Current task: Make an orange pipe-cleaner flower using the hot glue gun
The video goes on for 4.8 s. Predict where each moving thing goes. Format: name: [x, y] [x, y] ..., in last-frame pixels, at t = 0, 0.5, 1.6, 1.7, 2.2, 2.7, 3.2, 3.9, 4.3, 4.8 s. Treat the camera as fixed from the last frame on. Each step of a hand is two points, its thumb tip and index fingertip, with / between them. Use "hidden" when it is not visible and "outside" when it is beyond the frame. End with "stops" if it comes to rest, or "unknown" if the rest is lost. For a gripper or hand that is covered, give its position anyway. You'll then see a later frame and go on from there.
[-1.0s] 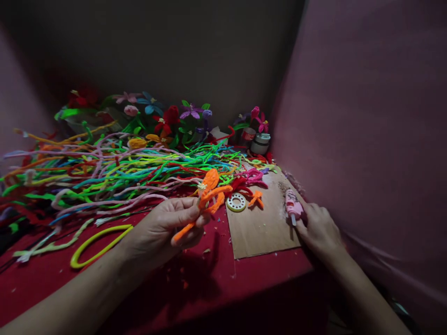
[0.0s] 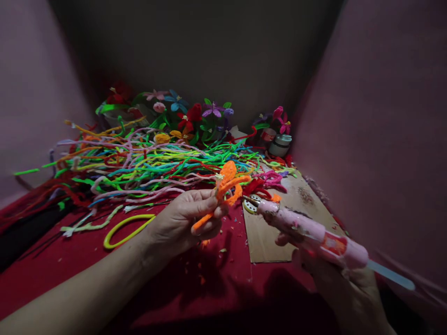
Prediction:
pink hot glue gun: [314, 236] [306, 232] [306, 231] [306, 231] [306, 231] [307, 233] [308, 233] [318, 220] [315, 219] [321, 227]
orange pipe-cleaner petal: [233, 195] [235, 197] [235, 199] [235, 199] [235, 200] [235, 200] [235, 200] [236, 199] [237, 199] [235, 205]
left hand: [220, 199]/[224, 211] [222, 202]/[228, 208] [226, 202]/[226, 212] [226, 204]/[226, 211] [226, 204]/[225, 212] [225, 204]/[227, 211] [226, 205]/[225, 213] [226, 204]/[226, 212] [226, 203]/[225, 213] [229, 210]/[234, 219]
right hand: [300, 246]/[286, 218] [296, 244]/[284, 238] [295, 244]/[278, 220] [295, 244]/[279, 217] [296, 248]/[289, 242] [296, 248]/[278, 218] [298, 248]/[280, 219] [324, 232]/[319, 215] [322, 229]/[313, 214] [237, 211]/[235, 211]

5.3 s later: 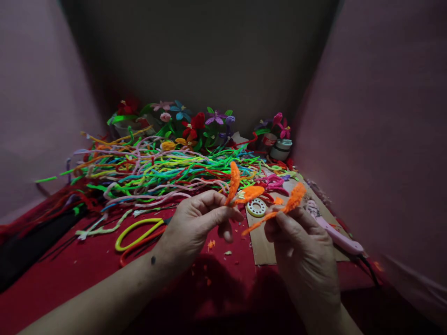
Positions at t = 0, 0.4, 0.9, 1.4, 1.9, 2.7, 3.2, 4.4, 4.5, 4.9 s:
orange pipe-cleaner flower: [239, 191] [235, 190] [234, 193] [238, 196] [242, 204] [245, 216] [247, 227] [220, 182] [221, 182] [225, 188]
orange pipe-cleaner petal: [292, 199] [262, 201] [259, 209] [256, 211] hidden hidden hidden hidden hidden hidden
orange pipe-cleaner petal: [277, 201] [277, 201] [277, 201] [277, 201] [277, 201] [277, 201] [277, 201] [279, 200] [289, 180] [277, 192]
left hand: [235, 208]/[236, 214] [235, 210]/[230, 212] [235, 212]/[225, 213] [236, 216]/[225, 217] [238, 220]/[226, 221] [239, 241]/[228, 233] [240, 261]/[248, 260] [227, 202]/[222, 206] [227, 202]/[224, 206] [232, 206]/[235, 205]
right hand: [277, 214]/[279, 213] [244, 218]/[243, 219] [235, 218]/[236, 218] [232, 224]/[237, 220] [239, 225]/[237, 232] [239, 234]/[236, 226] [248, 240]/[241, 243] [281, 198]/[275, 197] [290, 193]/[281, 188] [273, 212]/[268, 206]

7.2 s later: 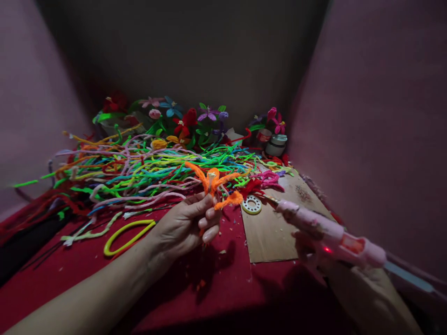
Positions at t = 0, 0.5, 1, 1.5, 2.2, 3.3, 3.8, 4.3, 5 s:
pink hot glue gun: [330, 236] [297, 242] [296, 240] [296, 240] [298, 240] [297, 240] [311, 234] [314, 213] [315, 222]
orange pipe-cleaner petal: [233, 199] [233, 203] [232, 205] [231, 205] [231, 207] [230, 207] [231, 204] [233, 206] [235, 209]
left hand: [216, 198]/[211, 206] [218, 204]/[213, 210] [220, 204]/[216, 210] [220, 205]/[217, 210] [219, 204]/[217, 211] [219, 204]/[216, 208] [218, 204]/[211, 212] [218, 205]/[210, 213] [221, 208]/[214, 218]
right hand: [313, 244]/[301, 216] [290, 273]/[282, 229] [289, 264]/[279, 225] [286, 260]/[268, 225] [287, 258]/[277, 221] [288, 259]/[273, 222] [308, 247]/[302, 230] [322, 222]/[317, 207] [230, 220]/[223, 220]

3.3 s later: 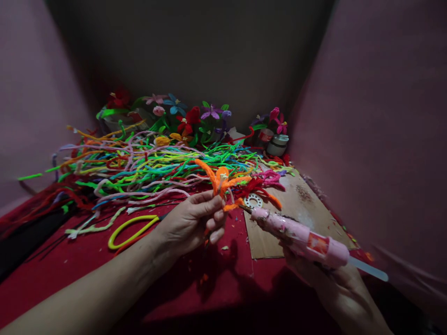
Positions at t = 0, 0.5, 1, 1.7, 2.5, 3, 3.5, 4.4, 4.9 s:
pink hot glue gun: [300, 236] [313, 231] [315, 212] [318, 219] stops
orange pipe-cleaner flower: [221, 180] [218, 177] [219, 178] [221, 181] [223, 185] [224, 184] [230, 191] [229, 193] [232, 194]
orange pipe-cleaner petal: [236, 203] [238, 200] [239, 201] [242, 204] [258, 197] [256, 198] [247, 196] hidden hidden
left hand: [224, 200]/[222, 204] [224, 200]/[218, 207] [224, 200]/[217, 208] [227, 203]/[220, 213] [231, 207]/[233, 206] [233, 208]/[236, 203] [233, 212]/[225, 214] [233, 224]/[228, 221] [235, 222]/[230, 218]
right hand: [290, 254]/[276, 219] [310, 244]/[304, 227] [322, 221]/[318, 207] [236, 215]/[229, 215] [240, 210]/[245, 195] [240, 212]/[243, 200] [233, 208]/[229, 205] [226, 217]/[227, 204] [229, 213]/[233, 211]

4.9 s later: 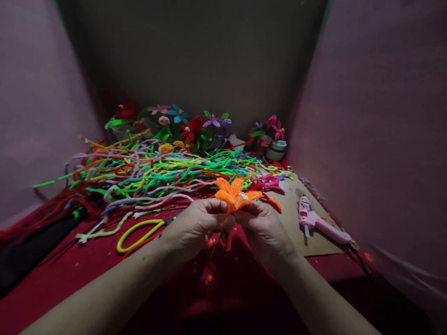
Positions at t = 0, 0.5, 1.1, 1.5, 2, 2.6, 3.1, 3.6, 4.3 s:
pink hot glue gun: [315, 220] [315, 220] [315, 220] [315, 220] [315, 220] [315, 220] [310, 216] [334, 221] [297, 226]
orange pipe-cleaner flower: [234, 196] [238, 196] [234, 194] [225, 183] [225, 185] [229, 190] [226, 185] [224, 182] [229, 186]
orange pipe-cleaner petal: [275, 203] [275, 203] [275, 203] [271, 198] [267, 190] [243, 203] [245, 197] [243, 205] [242, 208]
left hand: [237, 222]/[232, 219] [237, 213]/[242, 218] [235, 209]/[227, 224] [226, 196]/[224, 208] [228, 196]/[235, 204] [232, 202]/[234, 213] [227, 193]/[226, 211] [226, 193]/[222, 204] [230, 199]/[228, 208]
right hand: [231, 214]/[235, 212] [234, 215]/[235, 221] [234, 214]/[230, 207] [275, 200]/[273, 199] [282, 187]/[273, 183] [260, 214]/[250, 202] [322, 226]/[316, 212] [328, 238]/[316, 220] [296, 248]/[278, 239]

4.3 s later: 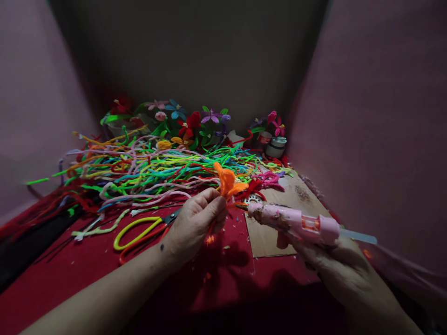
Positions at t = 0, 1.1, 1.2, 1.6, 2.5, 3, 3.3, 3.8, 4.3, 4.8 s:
pink hot glue gun: [297, 224] [294, 223] [295, 224] [297, 225] [308, 216] [315, 221] stops
orange pipe-cleaner flower: [228, 182] [232, 186] [232, 186] [232, 186] [220, 180] [227, 186] [230, 186] [236, 191] [240, 194] [242, 199]
orange pipe-cleaner petal: [241, 206] [244, 214] [245, 215] [245, 215] [242, 201] [248, 206] [257, 208] [260, 205] [256, 201] hidden
left hand: [228, 196]/[226, 205] [231, 200]/[224, 213] [230, 199]/[224, 213] [230, 199]/[224, 212] [220, 188]/[219, 199] [230, 198]/[226, 209] [231, 200]/[232, 211] [232, 203]/[229, 214] [232, 207]/[227, 216] [233, 214]/[225, 220]
right hand: [296, 246]/[278, 237] [293, 242]/[273, 224] [295, 243]/[273, 222] [298, 242]/[275, 224] [317, 227]/[311, 216] [233, 213]/[233, 208] [237, 210]/[239, 211] [238, 210]/[236, 214] [235, 211]/[232, 206] [235, 214]/[233, 209]

